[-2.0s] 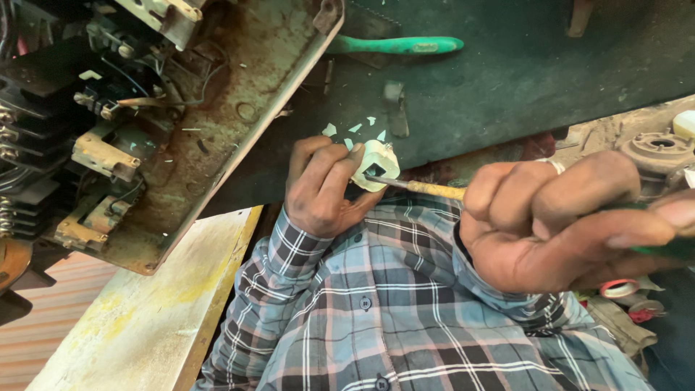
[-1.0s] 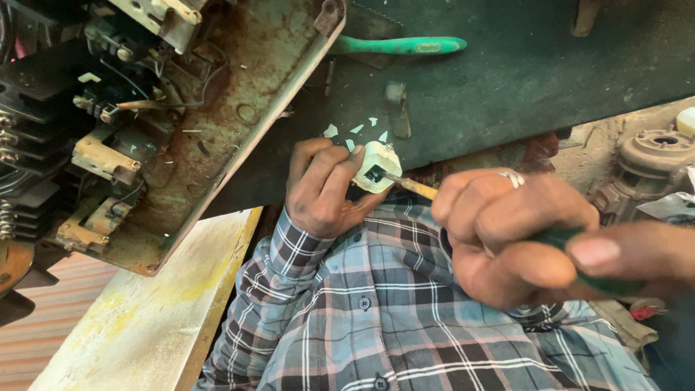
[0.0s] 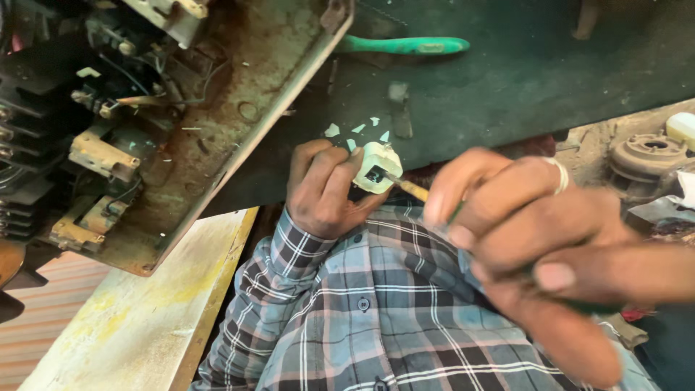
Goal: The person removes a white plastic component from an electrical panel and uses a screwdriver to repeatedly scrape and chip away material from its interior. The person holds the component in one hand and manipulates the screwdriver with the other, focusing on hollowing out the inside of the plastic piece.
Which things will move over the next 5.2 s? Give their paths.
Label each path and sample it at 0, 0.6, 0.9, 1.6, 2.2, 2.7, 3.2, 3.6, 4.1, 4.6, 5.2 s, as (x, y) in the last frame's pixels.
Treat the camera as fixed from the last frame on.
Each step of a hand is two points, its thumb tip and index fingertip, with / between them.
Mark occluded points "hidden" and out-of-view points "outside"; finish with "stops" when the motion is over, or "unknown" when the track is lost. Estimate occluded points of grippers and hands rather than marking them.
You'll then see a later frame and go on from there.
white square plastic coil bobbin: (378, 168) (380, 164) (379, 167) (381, 167) (370, 178) (388, 229) (378, 165) stops
green-handled screwdriver with yellow shaft: (447, 206) (493, 183) (476, 205) (486, 199) (604, 234) (650, 290) (448, 270) (437, 209) (409, 112) (379, 167) (348, 139)
left hand: (386, 176)/(359, 151) (388, 174)/(363, 147) (385, 176)/(360, 148) (385, 181)/(363, 150) (380, 190)/(355, 153) (379, 231)/(364, 218) (380, 187)/(367, 145) (374, 186)/(364, 143) (370, 187)/(366, 143) (375, 188)/(368, 142) (370, 180)/(368, 144)
right hand: (641, 348)/(572, 248) (676, 207)/(617, 194) (667, 286)/(587, 242) (664, 269)/(579, 235) outside/(672, 312) outside outside/(531, 340) (606, 299)/(553, 253) outside/(499, 51) (508, 218)/(479, 208) (454, 24)/(453, 76)

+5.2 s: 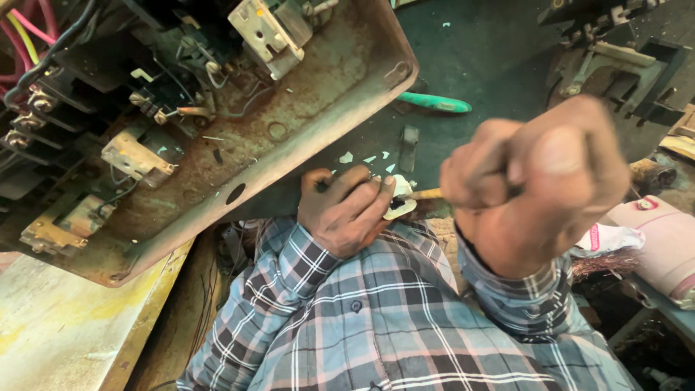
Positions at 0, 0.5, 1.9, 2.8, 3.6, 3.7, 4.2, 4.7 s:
white square plastic coil bobbin: (397, 198) (404, 211) (409, 195) (384, 173) (387, 187) (390, 187) (394, 185) (394, 192)
green-handled screwdriver with yellow shaft: (454, 192) (603, 238) (486, 294) (511, 257) (480, 274) (486, 270) (509, 254) (508, 192)
left hand: (386, 211)/(394, 181) (391, 237)/(403, 190) (408, 217)/(405, 180) (390, 191)/(405, 169) (385, 192)/(416, 173) (386, 192)/(420, 173) (396, 195)/(417, 172) (395, 193)/(416, 178)
right hand: (584, 141)/(537, 157) outside outside/(592, 360) (627, 373)/(620, 337) (575, 321)/(541, 297) (561, 299)/(539, 278) (649, 333)/(583, 293) outside/(608, 186)

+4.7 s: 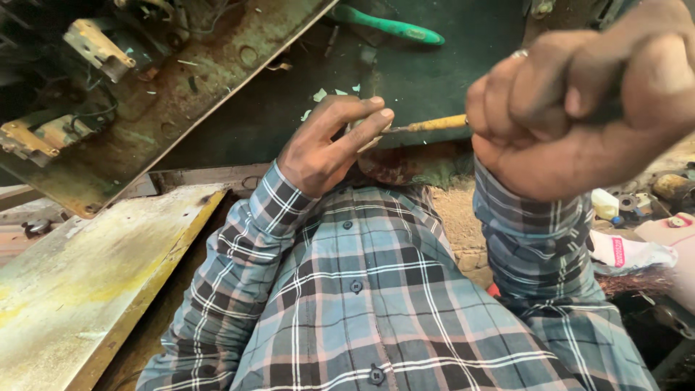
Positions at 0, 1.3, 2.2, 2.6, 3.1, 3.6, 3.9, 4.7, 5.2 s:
white square plastic coil bobbin: (369, 133) (380, 142) (371, 144) (384, 152) (381, 152) (392, 170) (392, 170) (394, 168) (391, 133)
green-handled screwdriver with yellow shaft: (478, 118) (556, 225) (568, 232) (538, 223) (568, 252) (527, 250) (528, 251) (588, 273) (531, 207)
left hand: (373, 140)/(389, 113) (396, 168)/(366, 123) (392, 167)/(357, 120) (404, 176)/(375, 124) (404, 175)/(385, 118) (414, 196)/(398, 133) (416, 200)/(398, 134) (402, 185)/(390, 137) (375, 140)/(414, 106)
right hand: (663, 75)/(578, 102) (541, 294)/(614, 283) (614, 298)/(637, 294) (528, 258)/(580, 290) (584, 328)/(602, 315) (566, 306)/(589, 305) (561, 299)/(587, 305) (553, 286)/(581, 301) (647, 289)/(638, 276)

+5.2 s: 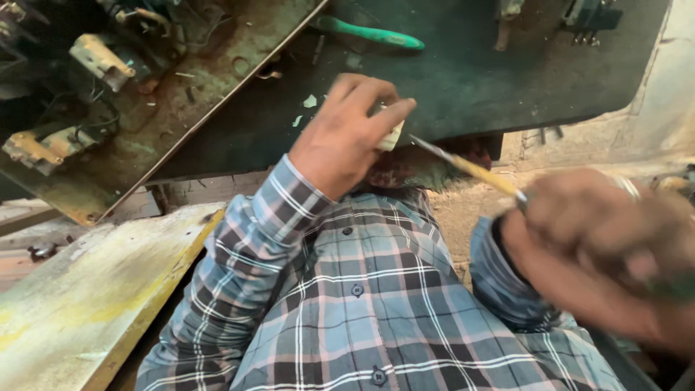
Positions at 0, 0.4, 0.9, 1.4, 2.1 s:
white square plastic coil bobbin: (388, 130) (385, 129) (388, 100) (396, 107) (404, 99)
green-handled screwdriver with yellow shaft: (523, 199) (522, 146) (525, 166) (541, 162) (497, 145)
left hand: (372, 138)/(408, 103) (395, 143)/(391, 87) (417, 118)/(380, 54) (416, 130)/(390, 68) (404, 135)/(413, 65)
right hand: (642, 280)/(635, 267) (593, 176)/(617, 145) (539, 182)/(574, 169) (561, 171)/(589, 137) (513, 189)/(520, 132)

